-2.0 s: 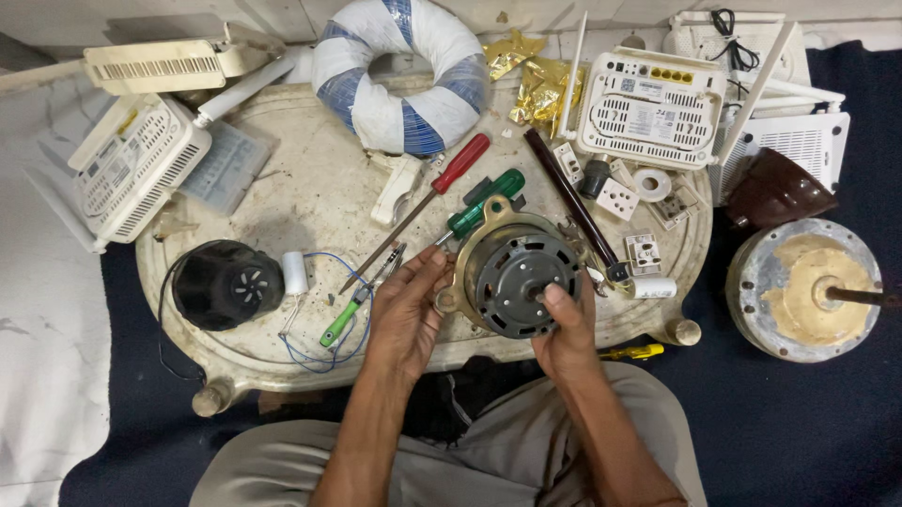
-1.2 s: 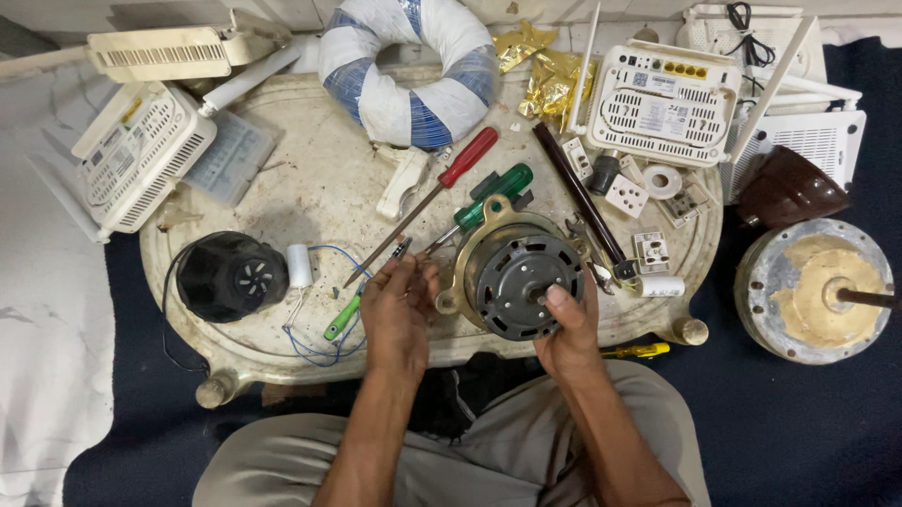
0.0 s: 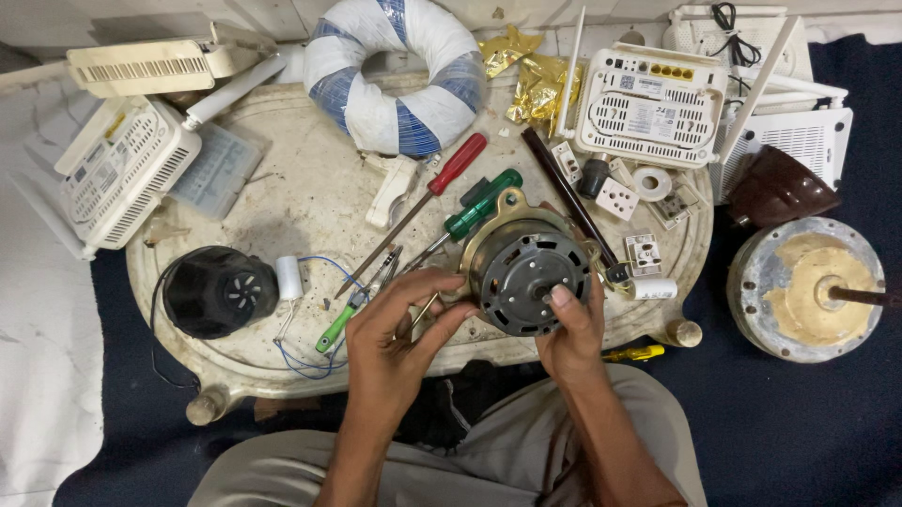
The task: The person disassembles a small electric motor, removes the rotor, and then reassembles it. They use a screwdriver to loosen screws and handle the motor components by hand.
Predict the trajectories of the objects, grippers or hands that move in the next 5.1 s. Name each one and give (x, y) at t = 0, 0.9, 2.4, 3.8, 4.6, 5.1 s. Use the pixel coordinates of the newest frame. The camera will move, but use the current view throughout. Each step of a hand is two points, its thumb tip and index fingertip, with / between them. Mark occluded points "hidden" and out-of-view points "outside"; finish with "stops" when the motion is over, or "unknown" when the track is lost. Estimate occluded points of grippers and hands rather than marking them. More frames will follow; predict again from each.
small black electric motor with brass flange: (527, 273) (519, 273) (512, 271) (501, 283) stops
long thin metal bolt: (421, 313) (422, 310) (404, 309) hidden hidden hidden
left hand: (469, 311)/(458, 275) (458, 303)/(442, 269) (475, 330)/(435, 255) (507, 334)/(455, 247) (504, 334)/(459, 242) (509, 343)/(459, 238)
right hand: (557, 292)/(550, 243) (550, 296)/(560, 234) (539, 287)/(552, 230) (590, 264)/(527, 229) (580, 263)/(533, 232) (530, 277)/(525, 231)

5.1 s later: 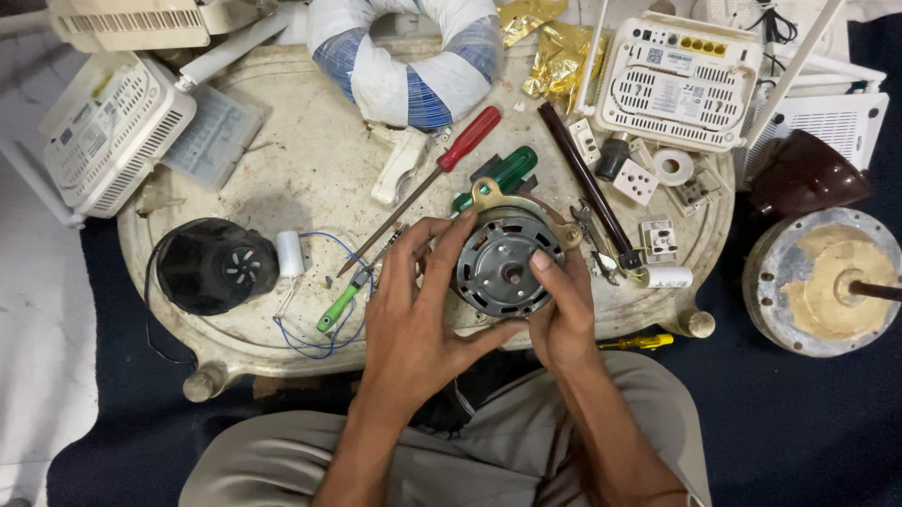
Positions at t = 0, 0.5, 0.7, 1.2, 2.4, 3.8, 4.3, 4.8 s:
small black electric motor with brass flange: (509, 261) (515, 241) (514, 236) (536, 227) (573, 218) (564, 212) (531, 214) (490, 237)
long thin metal bolt: hidden (411, 291) (425, 282) (432, 256) (475, 273) (485, 271) (460, 257) hidden
left hand: (515, 328)/(467, 214) (401, 259)/(404, 235) (410, 254)/(406, 228) (414, 253)/(408, 229) (438, 274)/(418, 266) (445, 275)/(426, 266) (433, 253)/(427, 254) (440, 250)/(445, 237)
right hand: (540, 259)/(534, 209) (564, 232)/(531, 216) (571, 235)/(521, 215) (560, 225)/(491, 219) (590, 226)/(535, 197) (580, 220)/(520, 198) (600, 206)/(530, 185) (549, 241)/(511, 220)

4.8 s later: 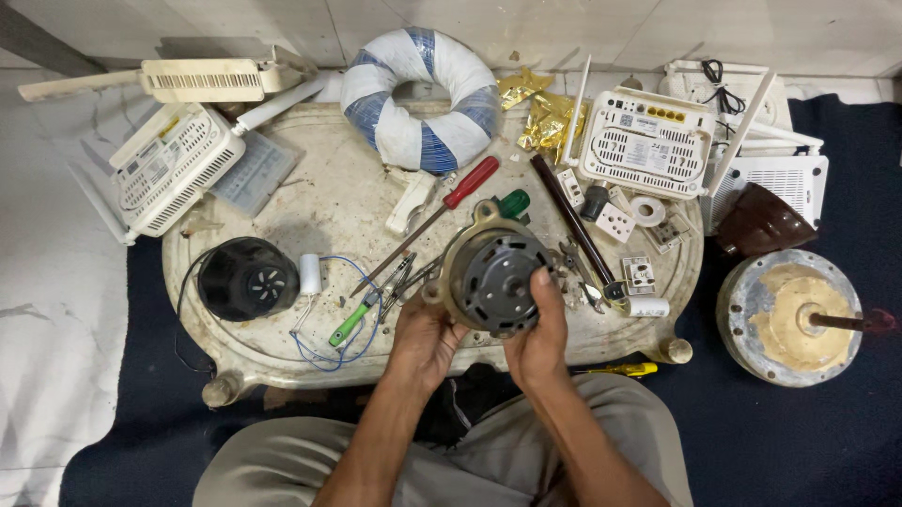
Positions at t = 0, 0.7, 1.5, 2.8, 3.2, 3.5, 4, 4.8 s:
small black electric motor with brass flange: (496, 276) (486, 280) (484, 280) (517, 262) (509, 274) (527, 264) (507, 269) (504, 267)
left hand: (452, 289)/(457, 279) (447, 298)/(454, 284) (450, 302)/(453, 288) (461, 290)/(456, 282) (462, 293)/(461, 282) (464, 286)/(461, 278) (463, 288)/(463, 278) (451, 284)/(473, 268)
right hand: (546, 275)/(514, 259) (527, 281)/(524, 244) (530, 279)/(523, 250) (555, 272)/(547, 250) (560, 268)/(527, 251) (568, 271)/(540, 249) (557, 279)/(558, 244) (573, 265)/(536, 235)

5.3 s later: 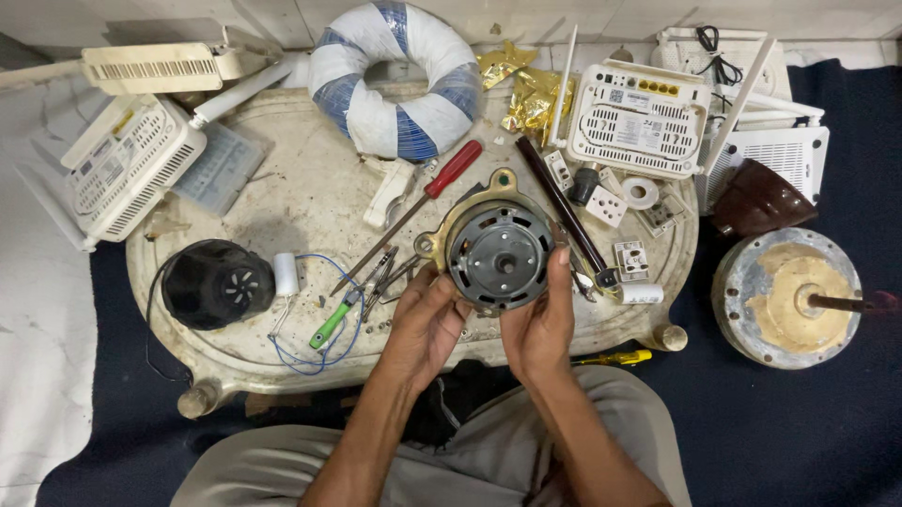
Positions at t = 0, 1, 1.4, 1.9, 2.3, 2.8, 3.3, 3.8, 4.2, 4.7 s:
small black electric motor with brass flange: (495, 252) (512, 254) (527, 236) (529, 237) (533, 238) (532, 239) (509, 253) (468, 262) (479, 260) (508, 277)
long thin metal bolt: hidden hidden (467, 279) (477, 281) (472, 283) (467, 287) (452, 281) (435, 275) (420, 269) (484, 332)
left hand: (444, 278)/(461, 257) (419, 262)/(460, 259) (457, 281)/(444, 264) (460, 278)/(468, 280) (466, 286)/(470, 277) (473, 292)/(468, 275) (486, 306)/(460, 251) (486, 296)/(444, 240) (472, 285)/(487, 246) (491, 330)/(495, 298)
right hand: (567, 252)/(526, 221) (592, 246)/(542, 224) (597, 231)/(533, 216) (593, 230)/(515, 217) (579, 229)/(510, 229) (556, 237)/(491, 229) (579, 248)/(518, 227) (528, 258)/(510, 212) (562, 264)/(491, 241) (574, 293)/(496, 246)

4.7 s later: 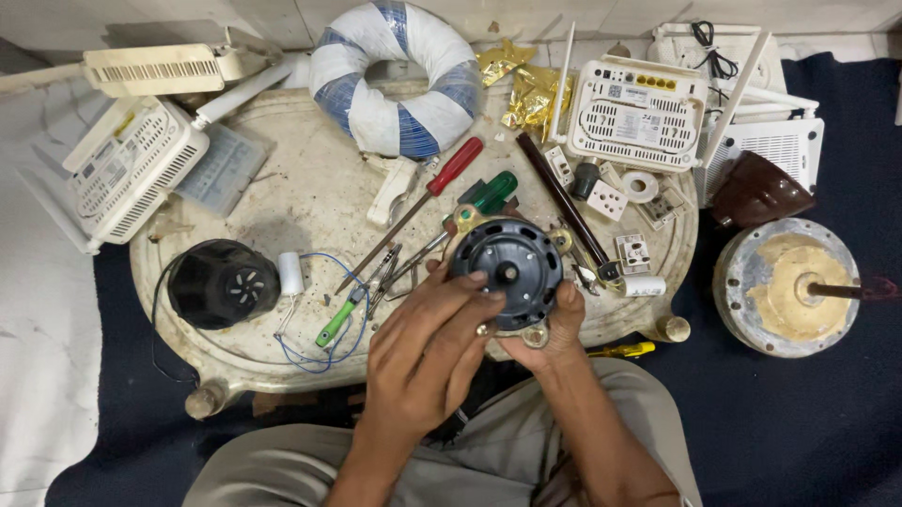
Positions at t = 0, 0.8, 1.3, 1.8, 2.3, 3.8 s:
small black electric motor with brass flange: (505, 273) (523, 265) (516, 258) (505, 261) (513, 269) (508, 278)
long thin metal bolt: (482, 330) (484, 332) (485, 333) (459, 325) (364, 295) hidden
left hand: (488, 328)/(492, 296) (519, 347)/(514, 330) (493, 326)/(483, 315) (466, 314)/(452, 302) (338, 272)/(346, 252) (511, 344)/(460, 243)
right hand: (571, 288)/(492, 241) (578, 283)/(529, 248) (561, 280)/(535, 234) (544, 284)/(535, 224) (566, 281)/(525, 251) (554, 301)/(539, 232)

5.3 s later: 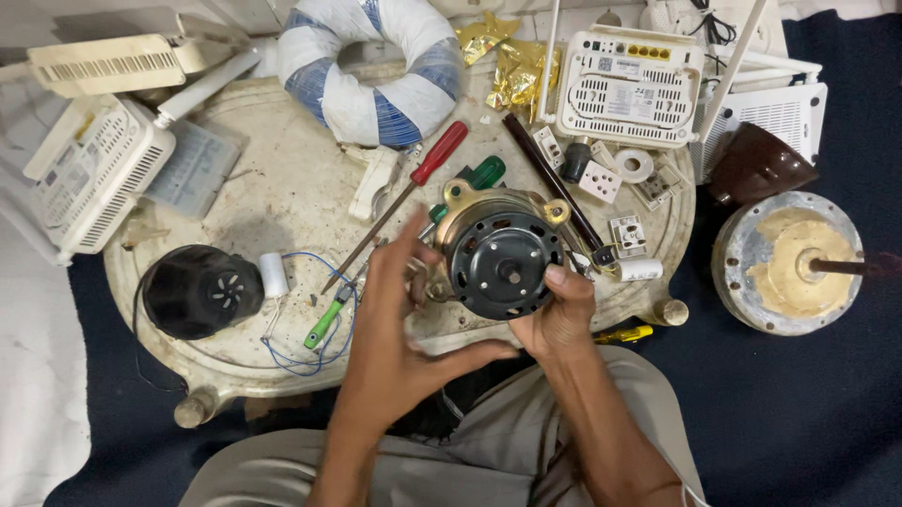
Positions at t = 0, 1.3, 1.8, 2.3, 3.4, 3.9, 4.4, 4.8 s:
small black electric motor with brass flange: (502, 256) (489, 253) (489, 243) (482, 239) (493, 235) stops
left hand: (492, 341)/(418, 222) (503, 334)/(480, 318) (521, 349)/(522, 329) (504, 318)/(500, 301) (505, 328)/(499, 312) (499, 321)/(490, 314) (497, 316)/(492, 296) (498, 303)/(493, 284)
right hand: (549, 270)/(512, 227) (536, 277)/(516, 202) (532, 263)/(518, 201) (520, 259)/(513, 204) (525, 262)/(536, 200) (528, 261)/(547, 198) (528, 265)/(549, 198) (531, 260)/(541, 206)

